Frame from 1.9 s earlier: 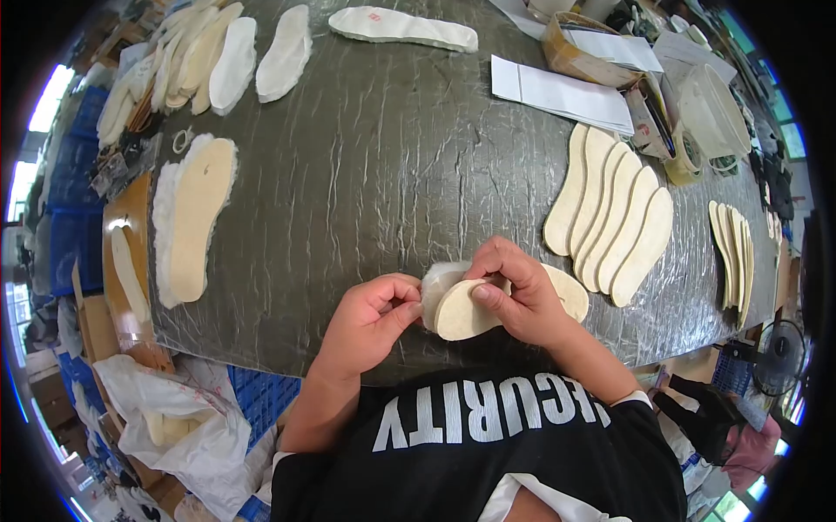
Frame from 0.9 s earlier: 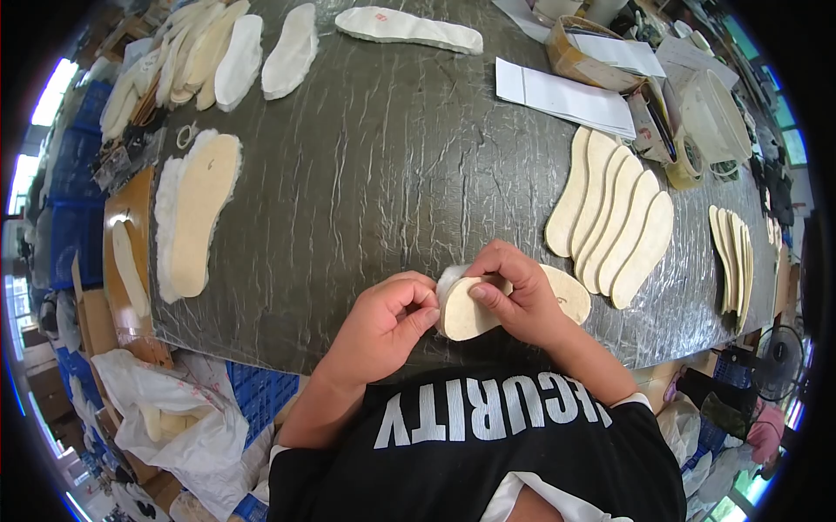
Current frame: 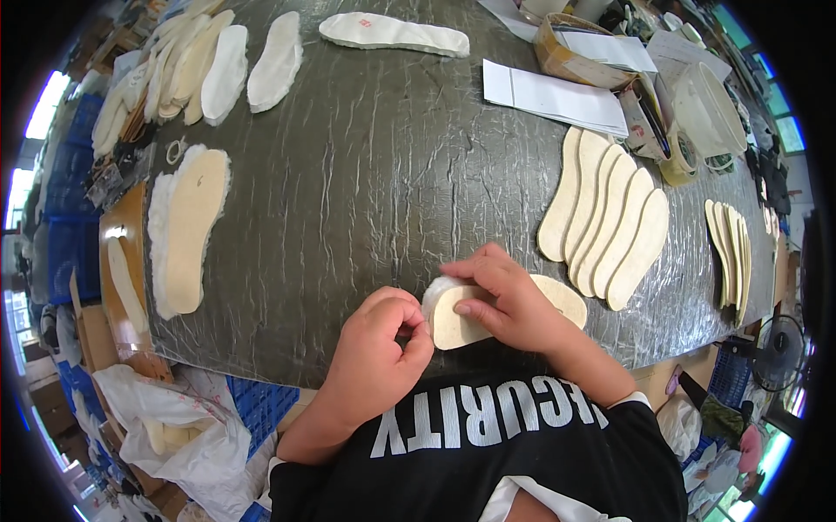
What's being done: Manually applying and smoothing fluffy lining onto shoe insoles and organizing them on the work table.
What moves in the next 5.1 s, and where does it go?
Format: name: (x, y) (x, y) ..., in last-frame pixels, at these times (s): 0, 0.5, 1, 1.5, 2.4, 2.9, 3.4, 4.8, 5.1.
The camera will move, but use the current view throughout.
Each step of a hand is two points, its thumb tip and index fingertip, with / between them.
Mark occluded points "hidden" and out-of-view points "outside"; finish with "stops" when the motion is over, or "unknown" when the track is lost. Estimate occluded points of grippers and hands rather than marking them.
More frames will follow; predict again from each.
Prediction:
insole with fluffy white lining attached: (504, 309) (500, 306) (489, 296) (503, 348) (506, 358) (486, 345) (470, 352) (448, 300) (447, 305)
left hand: (420, 330)/(416, 323) (416, 310)/(414, 292) (423, 277)/(418, 263) (448, 326)/(458, 295) (432, 329)/(428, 329) (418, 330)/(412, 330) (444, 332)/(440, 320) (441, 336)/(435, 263) (441, 347)/(431, 276)
right hand: (459, 308)/(456, 284) (468, 278)/(466, 275) (459, 249)/(459, 257) (421, 282)/(407, 298) (424, 293)/(418, 311) (479, 352)/(488, 330) (473, 326)/(484, 318) (450, 351)/(457, 266) (535, 302)/(522, 258)

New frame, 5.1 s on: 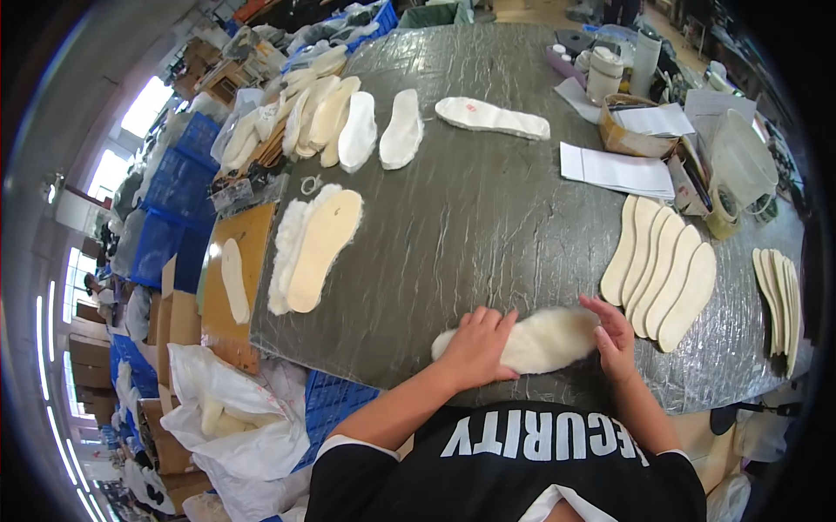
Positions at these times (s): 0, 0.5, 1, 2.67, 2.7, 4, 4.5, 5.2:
insole with fluffy white lining attached: (522, 341) (283, 244) stops
white fluffy lining piece: (402, 129) (402, 129) (402, 129) (402, 129) (402, 129) (465, 339) (466, 336) (484, 339)
cream felt insole marked 6: (691, 298) (691, 298) (691, 298) (747, 310) (720, 299) (544, 353) (543, 350) (561, 354)
left hand: (514, 376)/(512, 314) (282, 261)/(261, 238) (383, 174)/(383, 173) (696, 257)/(693, 272) (709, 258)/(707, 279) (512, 383)/(516, 330) (508, 376)/(517, 328) (518, 382)/(537, 338)
right hand: (593, 336)/(585, 302) (603, 355)/(606, 344) (589, 361)/(595, 349) (703, 361)/(709, 356) (674, 368)/(684, 363) (590, 380)/(575, 363) (590, 381)/(576, 364) (581, 385)/(614, 335)

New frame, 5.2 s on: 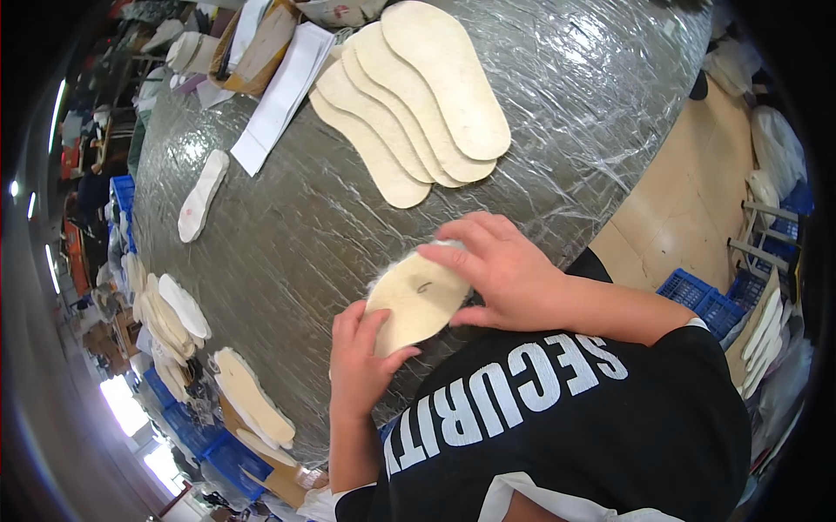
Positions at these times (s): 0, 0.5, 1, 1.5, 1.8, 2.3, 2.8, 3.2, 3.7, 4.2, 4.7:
white fluffy lining piece: (413, 291) (414, 299) (420, 296) (407, 295) (395, 302) (395, 303) (390, 303) (390, 303) (391, 303) (387, 299) (366, 311)
cream felt insole marked 6: (415, 303) (422, 318) (422, 310) (415, 300) (406, 304) (395, 307) (398, 300) (398, 298) (399, 300) (397, 298) (372, 305)
left hand: (416, 355)/(383, 314) (395, 363)/(373, 338) (381, 346)/(372, 333) (361, 351)/(348, 337) (357, 350)/(349, 340) (375, 333)/(384, 333) (364, 336)/(374, 339) (365, 338)/(377, 339) (368, 341)/(378, 344) (343, 339)/(351, 329) (332, 331)/(339, 326)
right hand: (460, 312)/(426, 243) (485, 327)/(431, 270) (487, 317)/(445, 252) (430, 330)/(375, 312) (385, 334)/(357, 322) (369, 319)/(372, 311) (370, 314)/(368, 305) (371, 312)/(366, 304) (371, 311)/(362, 304) (372, 303)/(365, 300) (396, 318)/(316, 304)

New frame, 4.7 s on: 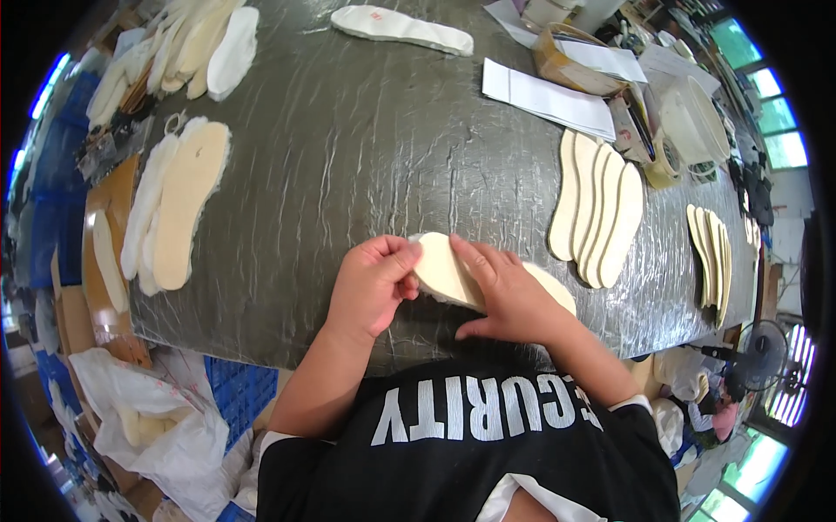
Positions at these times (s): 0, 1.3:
white fluffy lining piece: (490, 281) (458, 289)
cream felt insole marked 6: (494, 281) (457, 293)
left hand: (420, 257)/(421, 259) (425, 333)/(437, 269)
right hand: (466, 302)/(459, 230) (446, 354)/(451, 272)

